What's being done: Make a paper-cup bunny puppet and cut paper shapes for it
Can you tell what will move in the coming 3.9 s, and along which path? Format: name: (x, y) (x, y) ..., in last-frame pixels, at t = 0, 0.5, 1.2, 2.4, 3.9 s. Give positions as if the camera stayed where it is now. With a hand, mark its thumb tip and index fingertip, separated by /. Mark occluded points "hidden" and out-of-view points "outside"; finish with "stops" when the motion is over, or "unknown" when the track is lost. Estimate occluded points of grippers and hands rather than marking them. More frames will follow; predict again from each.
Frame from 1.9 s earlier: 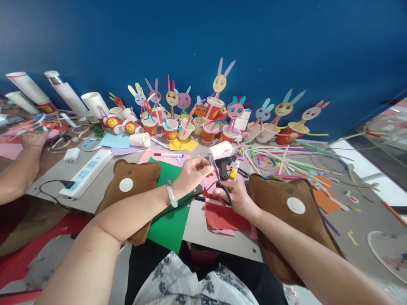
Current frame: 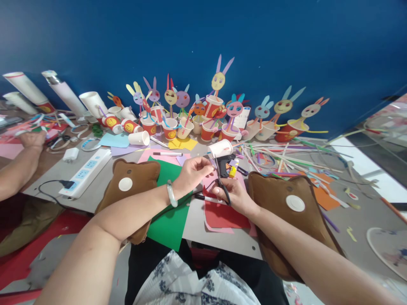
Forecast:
black-handled scissors: (220, 180) (220, 179) (236, 170) stops
small paper cutout: (214, 167) (214, 167) (221, 176) stops
left hand: (215, 166)/(212, 169) (215, 166)/(212, 169) (225, 175)/(219, 178) stops
right hand: (210, 190)/(218, 196) (210, 189)/(218, 196) (221, 177)/(228, 189) (221, 178)/(227, 187) (220, 178)/(224, 185)

